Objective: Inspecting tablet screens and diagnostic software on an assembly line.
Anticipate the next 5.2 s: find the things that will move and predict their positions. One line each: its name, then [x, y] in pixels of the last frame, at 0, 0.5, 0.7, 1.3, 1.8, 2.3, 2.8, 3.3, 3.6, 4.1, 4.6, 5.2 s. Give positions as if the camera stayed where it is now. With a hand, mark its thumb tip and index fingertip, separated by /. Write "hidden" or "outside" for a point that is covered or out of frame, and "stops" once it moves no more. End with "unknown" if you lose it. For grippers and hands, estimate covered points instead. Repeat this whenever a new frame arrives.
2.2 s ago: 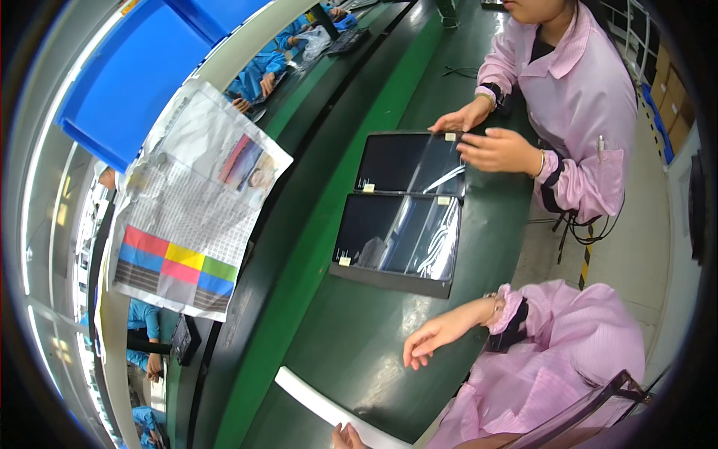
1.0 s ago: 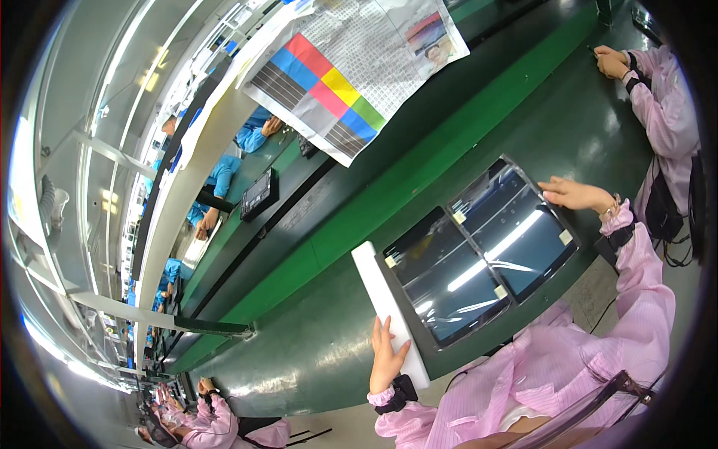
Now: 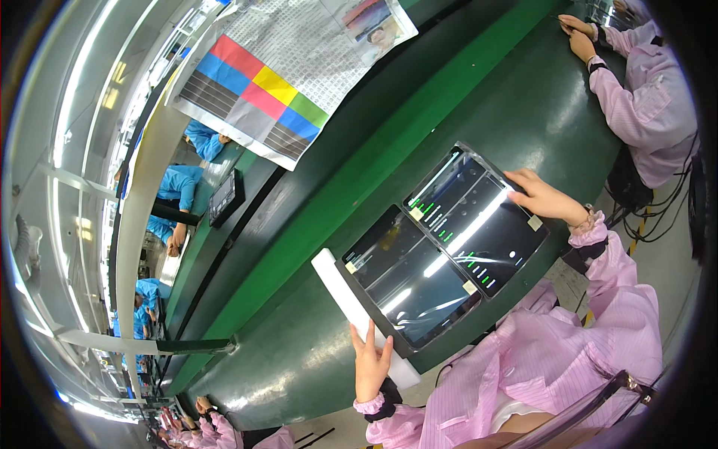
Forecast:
black tablet: [411, 276] [411, 276] [411, 276] [411, 276] [411, 276] [413, 278] [412, 277] [393, 292] [422, 344] [408, 288] [325, 165] [327, 130]
left hand: [391, 342]/[370, 323] [388, 325]/[360, 304] [388, 316]/[362, 296] [384, 316]/[363, 294] [368, 311]/[371, 302] [368, 303]/[368, 302] [368, 300]/[378, 290] [345, 327]/[350, 303] unknown
right hand: [511, 198]/[505, 182] [456, 241]/[449, 204] [462, 235]/[458, 199] [479, 278]/[469, 244] [522, 195]/[513, 179] [514, 204]/[509, 181] [512, 201]/[507, 179] [443, 236]/[427, 172] [419, 256]/[395, 221] [435, 267]/[426, 275] [412, 95]/[369, 126] [387, 72]/[357, 98]

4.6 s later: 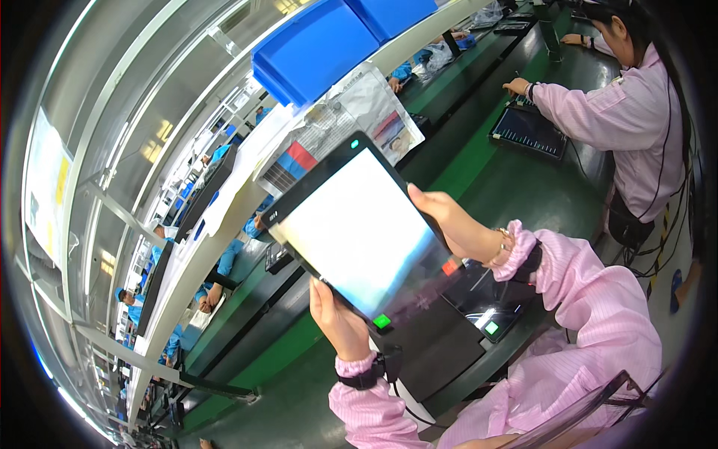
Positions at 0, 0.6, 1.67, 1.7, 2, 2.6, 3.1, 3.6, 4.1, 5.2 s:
black tablet: [361, 232] [362, 214] [360, 219] [359, 220] [371, 225] [408, 287] [399, 267] [395, 269] [396, 270] [388, 279]
left hand: [317, 285]/[324, 268] [381, 292]/[387, 298] [380, 294]/[385, 296] [379, 294]/[385, 298] [399, 301]/[396, 300] [378, 314]/[391, 311] [429, 354]/[417, 354] [426, 358]/[411, 354] [422, 361]/[409, 352] [409, 360]/[399, 346]
right hand: [412, 189]/[389, 210] [400, 174]/[382, 192] [392, 179]/[377, 198] [392, 180]/[377, 198] [404, 185]/[390, 205] [452, 248]/[463, 270] [459, 230]/[466, 261] [456, 231]/[467, 262] [456, 232]/[466, 264] [450, 237]/[443, 270]

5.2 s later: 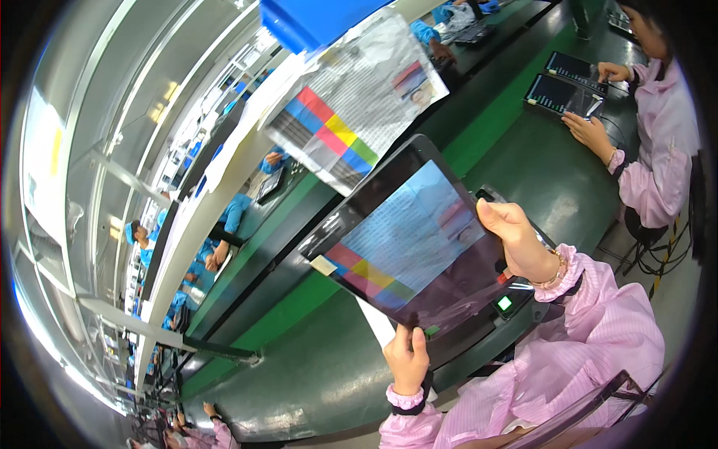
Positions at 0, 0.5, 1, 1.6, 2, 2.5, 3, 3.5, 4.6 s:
black tablet: [406, 241] [404, 293] [421, 298] [406, 303] stops
black tablet: [513, 294] [513, 294] [513, 294] [513, 294] [513, 294] [513, 294] [513, 294] [495, 241] [521, 206]
white foam strip: [379, 326] [379, 326] [390, 340] [418, 290] [443, 276] stops
left hand: [420, 331]/[410, 314] [364, 316]/[372, 302] [430, 379]/[414, 365] [459, 344]/[450, 315] [481, 325]/[469, 302] [441, 364]/[408, 355] [441, 363]/[424, 358] [435, 366]/[404, 357] [438, 354]/[408, 334]
right hand: [480, 199]/[468, 236] [458, 252]/[443, 239] [439, 253]/[439, 264] [505, 257]/[493, 246] [512, 331]/[502, 308] [515, 322]/[500, 305] [543, 281]/[543, 250] [528, 201]/[531, 216] [557, 213]/[554, 221]

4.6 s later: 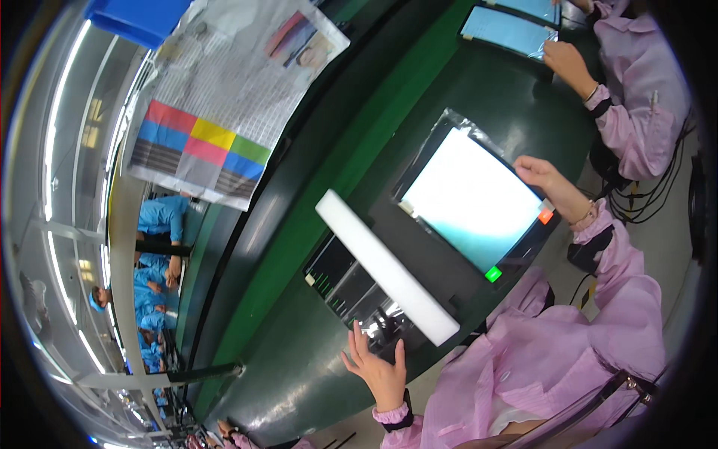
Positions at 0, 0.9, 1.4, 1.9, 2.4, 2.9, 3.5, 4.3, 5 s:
black tablet: [473, 196] [401, 253] [389, 248] [339, 207] [290, 149] [285, 150] [285, 152] [294, 159] [302, 152]
left hand: [403, 346]/[365, 334] [426, 251]/[449, 225] [403, 236]/[430, 209] [340, 264]/[366, 229] [339, 261]/[288, 226] [347, 255]/[293, 221] [348, 260]/[291, 225] [265, 222]/[273, 207] [353, 276]/[317, 254]
right hand: [519, 176]/[516, 184] [410, 203]/[391, 191] [378, 188]/[366, 197] [388, 132]/[350, 194] [331, 71]/[309, 120] [323, 73]/[303, 122] [328, 75]/[308, 124] [362, 86]/[344, 135] [382, 77]/[390, 136]

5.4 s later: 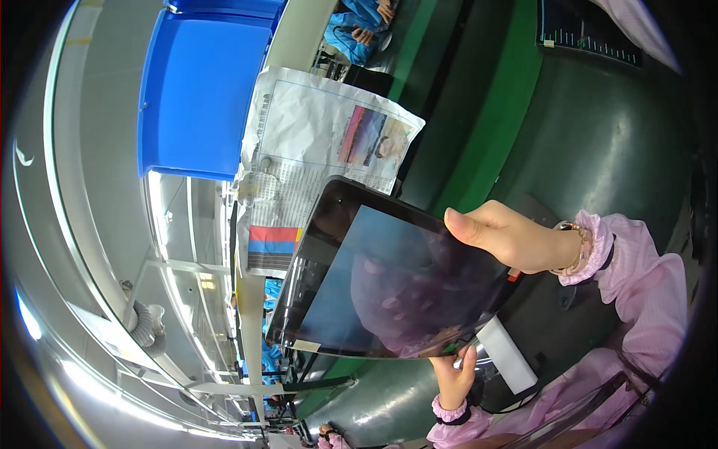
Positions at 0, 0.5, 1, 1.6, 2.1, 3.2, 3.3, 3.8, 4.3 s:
black tablet: [390, 275] [411, 278] [410, 280] [409, 263] [407, 268] [418, 268] [433, 280] [491, 277] [549, 248]
white foam strip: [505, 354] [505, 354] [505, 354] [505, 354] [505, 354] [505, 354] [505, 354] [505, 354] [484, 322]
left hand: [471, 351]/[434, 336] [492, 357]/[468, 346] [485, 359]/[468, 348] [480, 352]/[472, 341] [479, 352]/[472, 345] [453, 348]/[423, 329] [426, 343]/[404, 324] [457, 326]/[449, 308] [518, 340]/[506, 326]
right hand: [446, 211]/[491, 254] [446, 226]/[470, 280] [456, 227]/[455, 278] [449, 213]/[442, 262] [450, 214]/[440, 263] [455, 214]/[450, 257] [466, 225]/[460, 263] [531, 237]/[511, 253] [554, 199]/[548, 222]

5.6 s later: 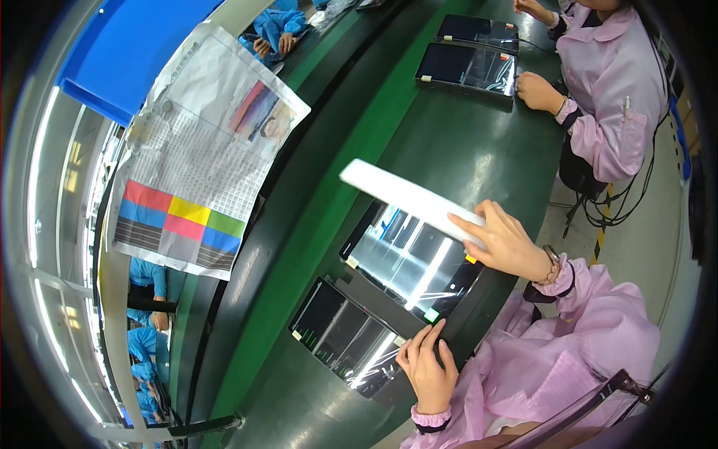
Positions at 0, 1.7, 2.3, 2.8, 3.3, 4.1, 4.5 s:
white foam strip: [421, 202] [446, 199] [456, 200] [454, 202] [441, 194] [454, 185] [454, 185]
left hand: [446, 346]/[441, 329] [413, 333]/[408, 330] [437, 347]/[432, 345] [441, 378]/[442, 373] [410, 399]/[382, 405] [412, 397]/[363, 395] [412, 395]/[365, 398]
right hand: [472, 250]/[456, 220] [482, 232]/[469, 207] [493, 230]/[483, 212] [499, 205]/[484, 188] [510, 255]/[491, 234] [507, 270]/[483, 226] [502, 270]/[480, 229]

